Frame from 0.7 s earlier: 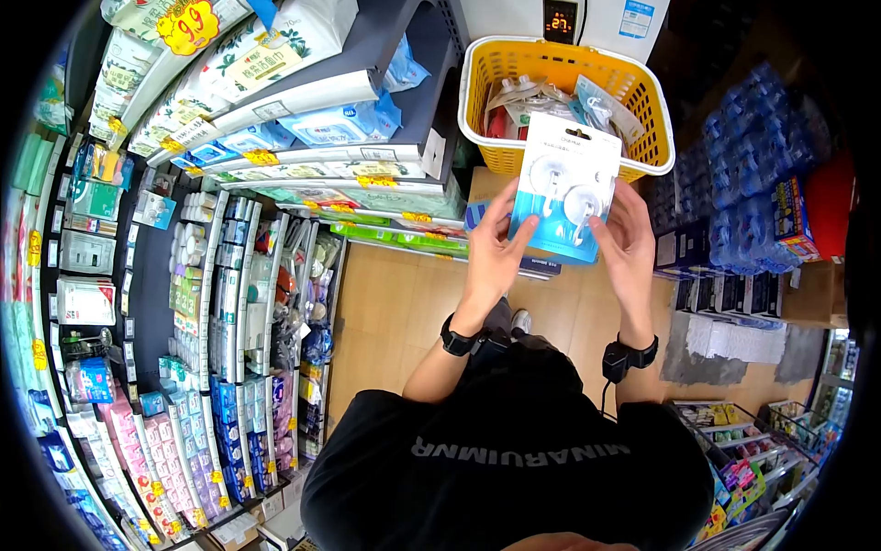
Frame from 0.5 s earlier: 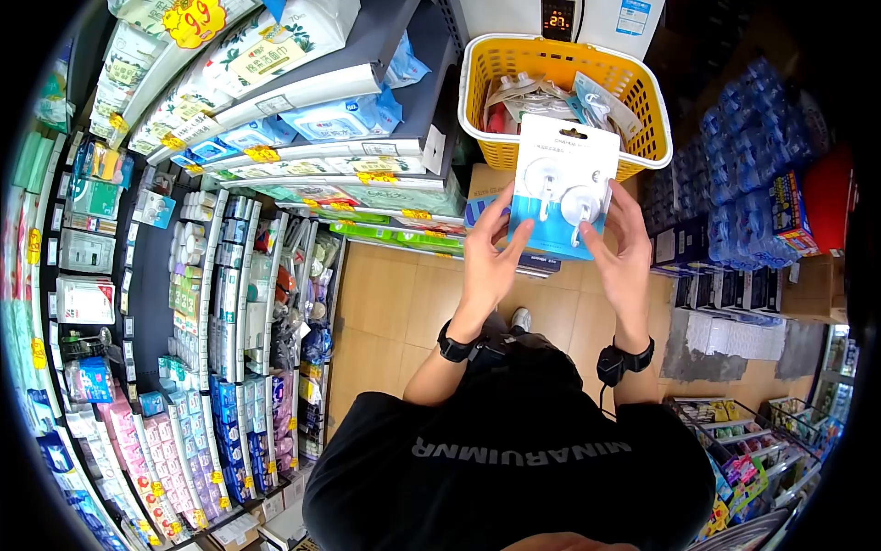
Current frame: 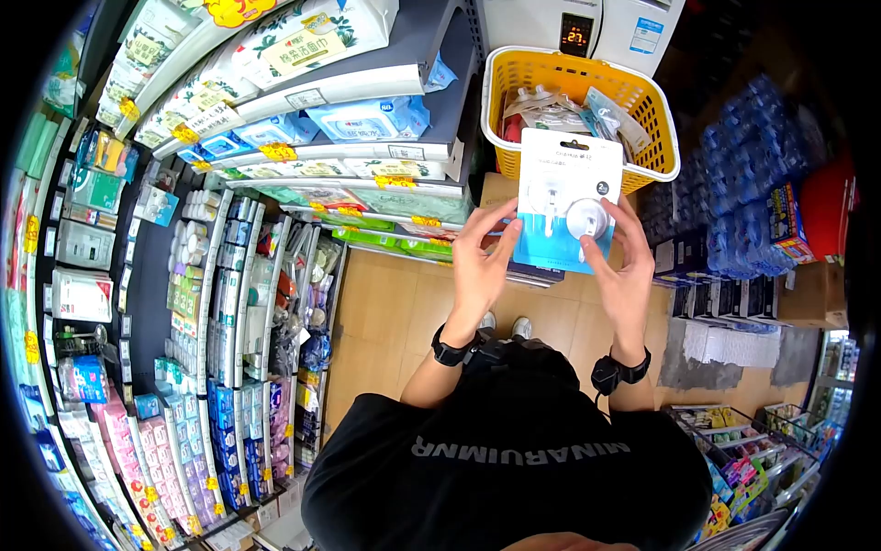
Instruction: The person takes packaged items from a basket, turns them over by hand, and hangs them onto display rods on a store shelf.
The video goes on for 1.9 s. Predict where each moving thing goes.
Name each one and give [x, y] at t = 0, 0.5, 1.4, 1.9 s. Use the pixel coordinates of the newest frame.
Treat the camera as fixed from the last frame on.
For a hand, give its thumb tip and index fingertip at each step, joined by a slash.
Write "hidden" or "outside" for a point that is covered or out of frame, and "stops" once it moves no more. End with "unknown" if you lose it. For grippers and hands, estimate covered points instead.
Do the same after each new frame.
white and blue pack of suction hooks: [566, 201] [539, 206] [522, 234] [539, 223]
left hand: [520, 226]/[516, 200] [487, 222]/[489, 205] [479, 236]/[541, 229] [526, 256]/[515, 210]
right hand: [588, 240]/[606, 203] [558, 248]/[576, 217] [542, 261]/[551, 236] [572, 262]/[580, 233]

